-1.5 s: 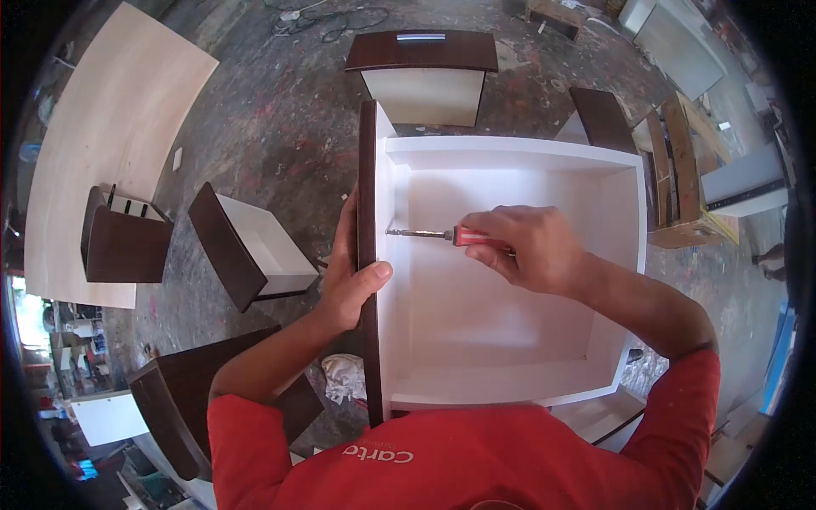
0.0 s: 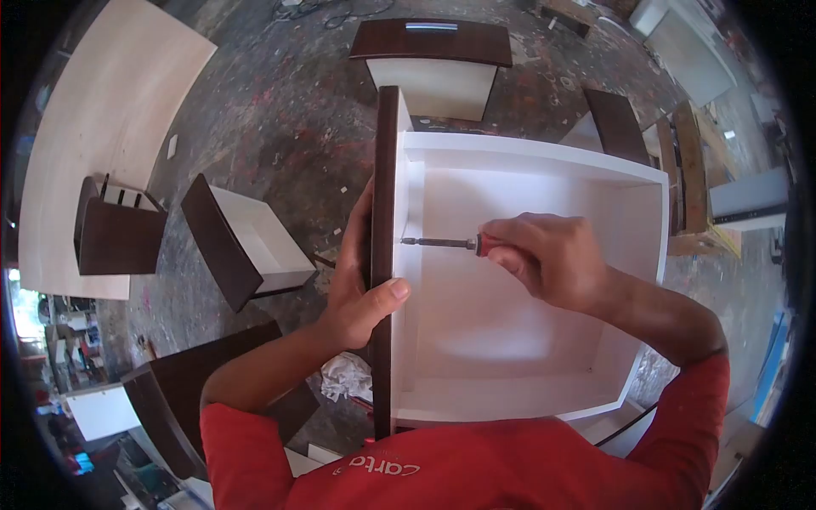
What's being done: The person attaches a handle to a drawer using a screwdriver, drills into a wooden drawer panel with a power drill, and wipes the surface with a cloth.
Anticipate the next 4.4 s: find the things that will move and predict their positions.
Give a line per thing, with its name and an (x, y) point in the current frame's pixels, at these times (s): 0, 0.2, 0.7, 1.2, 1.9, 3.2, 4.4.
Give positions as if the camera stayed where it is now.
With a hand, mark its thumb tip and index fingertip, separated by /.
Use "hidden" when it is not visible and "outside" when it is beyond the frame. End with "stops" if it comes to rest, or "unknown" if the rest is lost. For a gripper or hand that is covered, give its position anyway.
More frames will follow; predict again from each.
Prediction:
white drawer with brown front and metal handle: (510, 274) (511, 278) (507, 279) (517, 284) (473, 279) (286, 162) (330, 103)
red-handled screwdriver: (474, 244) (469, 253) (469, 245) (475, 254) (675, 290) (629, 300) (638, 293)
left hand: (407, 282)/(379, 187) (405, 289)/(373, 192) (410, 287)/(379, 189) (364, 253)/(359, 204) (314, 265)/(338, 261) (236, 90)/(228, 103) (341, 95)/(313, 87)
right hand: (492, 258)/(489, 226) (487, 245)/(488, 259) (495, 262)/(485, 227) (492, 254)/(494, 262) (689, 277)/(678, 259) (644, 289)/(619, 294) (640, 292)/(621, 297)

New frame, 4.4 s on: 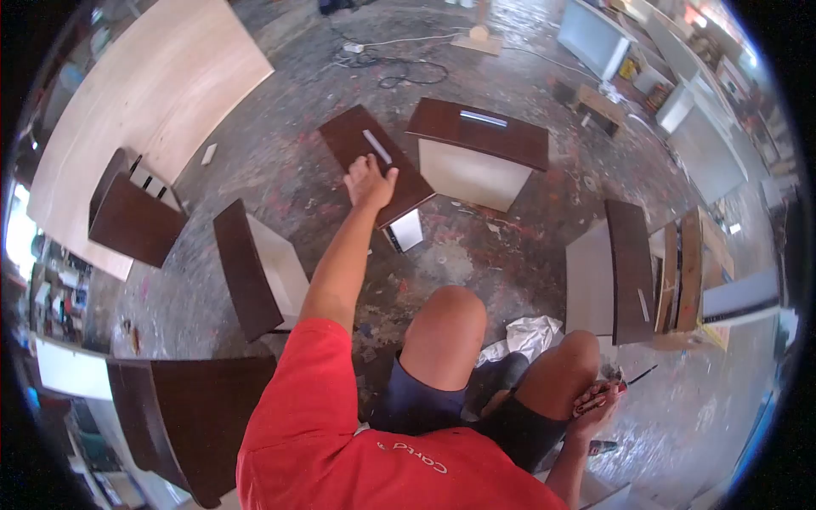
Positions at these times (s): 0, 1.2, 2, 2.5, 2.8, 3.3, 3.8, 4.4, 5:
white drawer with plain brown front: (260, 270) (258, 281) (271, 277) (266, 280) (268, 268) (258, 274) (258, 274) (270, 280) (280, 299)
left hand: (395, 170)/(370, 154) (280, 304)/(238, 299) (249, 220)/(215, 230) (239, 207)/(211, 214) (249, 243)/(220, 245) (276, 313)/(241, 316) (266, 274)/(230, 277) (261, 246)/(227, 236) (237, 299)/(198, 259)
right hand: (621, 385)/(604, 388) (616, 380)/(605, 387) (566, 420)/(559, 422) (528, 422)/(522, 428) (525, 407)/(521, 413) (526, 397)/(522, 401) (526, 404)/(524, 407) (528, 425)/(527, 428) (516, 438)/(515, 439)

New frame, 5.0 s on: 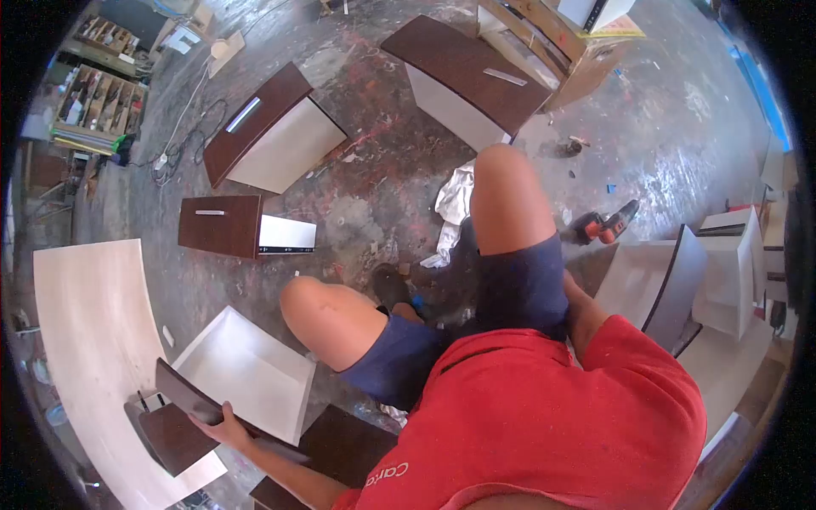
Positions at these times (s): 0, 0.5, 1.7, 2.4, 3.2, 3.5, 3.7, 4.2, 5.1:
white drawer with plain brown front: (240, 380) (138, 355) (379, 230) (357, 236) (362, 261) stops
orange and black cordless drill: (607, 226) (607, 226) (613, 223) (538, 239) (360, 263) (359, 260) (353, 261) (306, 267) (315, 250)
right hand: (546, 278)/(548, 280) (549, 284)/(552, 286) (610, 222)/(608, 224) (559, 236)/(568, 161) (390, 262)/(401, 233) (395, 257)/(395, 229) (386, 261)/(392, 227) (363, 249)/(353, 229) (365, 245)/(364, 225)

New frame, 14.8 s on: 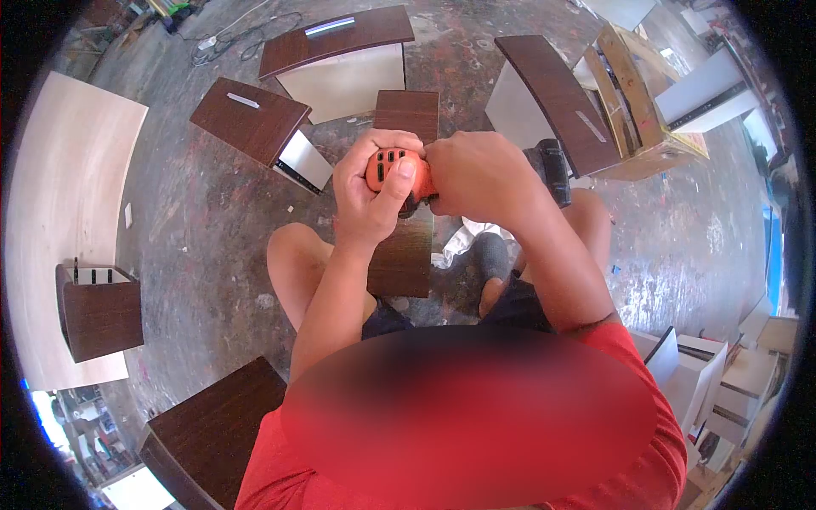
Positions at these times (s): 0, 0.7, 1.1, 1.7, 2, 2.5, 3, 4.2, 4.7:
orange and black cordless drill: (420, 176) (420, 184) (424, 180) (432, 175) (448, 126) (429, 77) (431, 79) (428, 83) (435, 79)
left hand: (410, 161)/(412, 147) (415, 167)/(413, 159) (417, 163)/(415, 153) (429, 154)/(426, 142) (449, 96)/(445, 87) (416, 37)/(422, 36) (425, 44)/(425, 43) (421, 48)/(422, 48) (433, 48)/(432, 50)
right hand: (445, 201)/(448, 181) (444, 205)/(447, 190) (448, 198)/(451, 186) (453, 186)/(459, 175) (467, 153)/(472, 133) (464, 99)/(459, 73) (463, 99)/(460, 78) (459, 97)/(459, 88) (463, 106)/(456, 81)

